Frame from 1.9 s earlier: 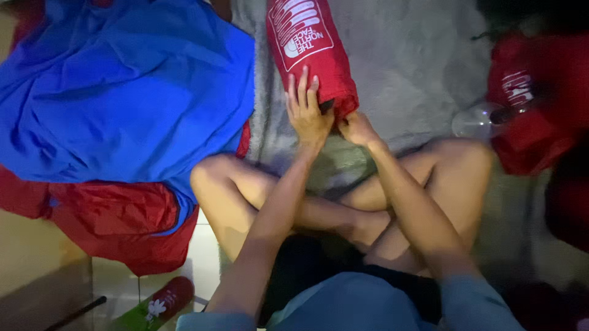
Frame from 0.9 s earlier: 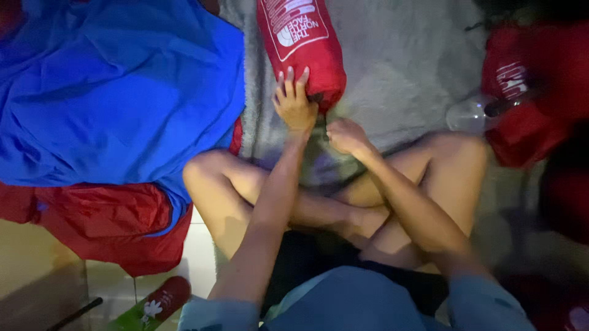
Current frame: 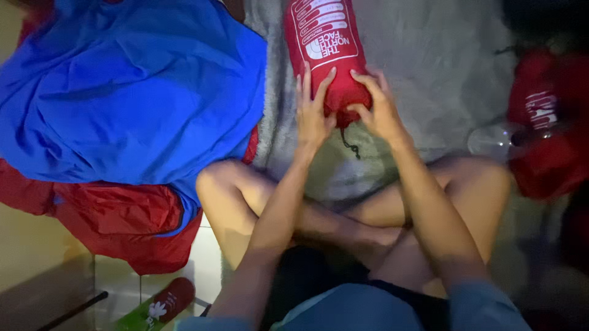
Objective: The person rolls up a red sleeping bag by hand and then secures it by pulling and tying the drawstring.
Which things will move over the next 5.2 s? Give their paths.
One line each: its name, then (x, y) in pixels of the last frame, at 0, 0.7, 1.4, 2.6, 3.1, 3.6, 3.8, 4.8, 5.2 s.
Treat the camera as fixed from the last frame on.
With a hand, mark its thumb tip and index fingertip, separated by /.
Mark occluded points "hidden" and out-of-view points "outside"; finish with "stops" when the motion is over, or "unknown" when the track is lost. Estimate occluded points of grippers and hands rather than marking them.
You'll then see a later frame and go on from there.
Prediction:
red sleeping bag in drawstring sack: (326, 46) (326, 50) (340, 51) (340, 46) (335, 48) (340, 44) (334, 42) (333, 44) (336, 50)
left hand: (338, 114)/(337, 70) (325, 114)/(314, 80) (323, 112)/(321, 79) (354, 126)/(310, 79) (328, 97)/(338, 75) (347, 95)/(376, 73) (357, 90)/(368, 74) (354, 109)/(362, 69) (344, 94)/(349, 61)
right hand: (343, 110)/(348, 72) (347, 109)/(351, 75) (337, 108)/(345, 73) (345, 122)/(374, 75) (360, 116)/(366, 97) (338, 126)/(360, 99) (354, 121)/(350, 111) (374, 103)/(369, 98) (366, 121)/(366, 118)

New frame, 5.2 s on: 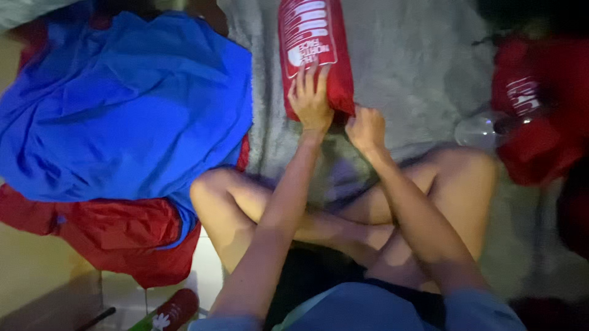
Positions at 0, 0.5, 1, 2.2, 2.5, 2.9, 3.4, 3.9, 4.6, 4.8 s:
red sleeping bag in drawstring sack: (314, 52) (316, 47) (311, 46) (325, 52) (330, 51) (327, 50) (324, 57) (326, 53) stops
left hand: (326, 94)/(326, 61) (319, 103)/(284, 74) (316, 116)/(288, 78) (318, 107)/(293, 89) (314, 120)/(300, 85) (312, 120)/(291, 117) (343, 128)/(338, 144) (339, 115)/(346, 126) (318, 121)/(315, 127) (322, 122)/(315, 123)
right hand: (350, 119)/(351, 116) (336, 115)/(349, 94) (332, 118)/(341, 56) (338, 99)/(345, 63) (333, 126)/(356, 68) (335, 131)/(352, 111) (321, 144)/(330, 156) (324, 168)/(336, 177) (327, 135)/(325, 134) (323, 141)/(326, 151)

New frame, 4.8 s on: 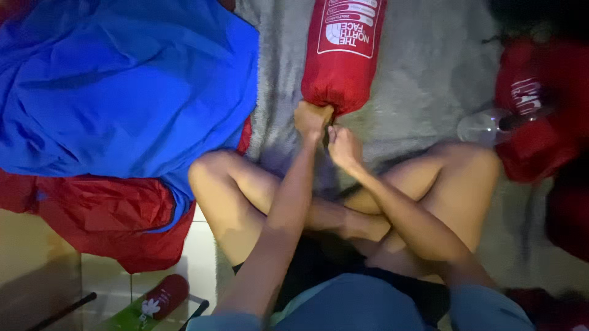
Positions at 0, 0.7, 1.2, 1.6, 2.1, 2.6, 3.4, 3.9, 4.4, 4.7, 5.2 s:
left hand: (330, 110)/(322, 110) (324, 94)/(310, 66) (328, 112)/(318, 111) (354, 101)/(352, 117) (361, 106)/(356, 119) (359, 105)/(360, 104) (363, 133)/(356, 128) (343, 109)/(340, 113) (345, 121)/(340, 123) (339, 119)/(343, 130) (348, 127)/(346, 133)
right hand: (331, 129)/(332, 139) (336, 111)/(329, 129) (349, 109)/(338, 118) (346, 109)/(339, 117) (344, 115)/(338, 127) (345, 116)/(338, 128) (346, 114)/(339, 103) (334, 131)/(341, 116) (338, 130)/(343, 122) (341, 131)/(341, 123) (337, 139)/(341, 136)

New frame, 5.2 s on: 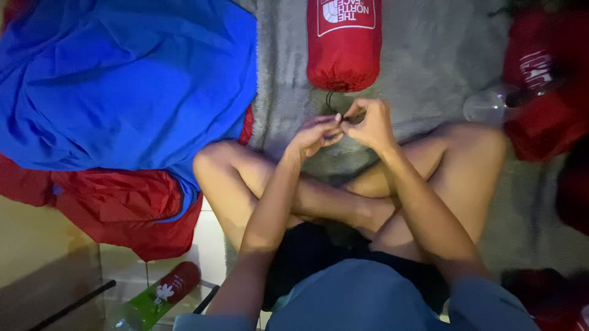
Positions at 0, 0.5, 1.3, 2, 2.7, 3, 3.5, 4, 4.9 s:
left hand: (351, 112)/(349, 118) (350, 117)/(345, 112) (355, 110)/(353, 107) (341, 98)/(342, 111) (346, 98)/(347, 110) (356, 99)/(355, 117) (360, 104)/(353, 121) (360, 88)/(354, 98) (341, 95)/(334, 87)
right hand: (339, 125)/(343, 121) (336, 150)/(348, 145) (338, 112)/(344, 114) (338, 108)/(349, 107) (355, 106)/(343, 118) (351, 108)/(342, 117) (351, 108)/(344, 117) (331, 119)/(333, 119) (343, 104)/(338, 123)

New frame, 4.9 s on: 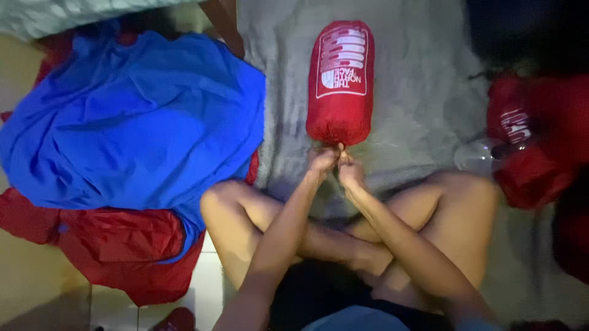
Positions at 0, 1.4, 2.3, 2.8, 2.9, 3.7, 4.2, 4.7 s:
red sleeping bag in drawstring sack: (341, 81) (339, 84) (356, 117) (359, 121) (357, 121) (358, 107) (355, 110) (351, 115)
left hand: (341, 141)/(334, 133) (331, 125)/(289, 131) (291, 119)/(291, 90) (291, 110)/(282, 92) (310, 113)/(305, 98) (265, 122)/(260, 130) (322, 90)/(304, 84) (320, 94)/(291, 93)
right hand: (343, 149)/(339, 167) (339, 151)/(339, 150) (427, 105)/(412, 83) (436, 84)/(432, 75) (396, 96)/(415, 89) (431, 86)/(441, 70) (388, 88)/(403, 82) (403, 77)/(427, 80)

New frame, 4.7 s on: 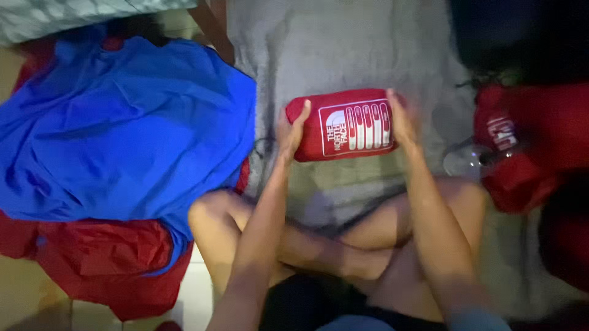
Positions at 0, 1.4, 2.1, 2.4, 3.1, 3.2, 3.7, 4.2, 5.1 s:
red sleeping bag in drawstring sack: (343, 124) (345, 136) (339, 138) (341, 124) (348, 87) (324, 89) (321, 81) (322, 84) (322, 89)
left hand: (312, 104)/(283, 102) (335, 124)/(319, 112) (301, 110)/(284, 110) (325, 131)/(310, 107) (360, 145)/(313, 66) (341, 129)/(333, 55) (319, 106)/(328, 90) (317, 133)/(318, 147) (321, 154)/(321, 155)
right hand: (393, 87)/(417, 89) (357, 111)/(369, 97) (364, 111)/(380, 112) (368, 117)/(385, 91) (354, 108)/(404, 85) (375, 103)/(407, 92) (335, 175)/(337, 170) (319, 137)/(318, 143) (306, 151)/(298, 153)

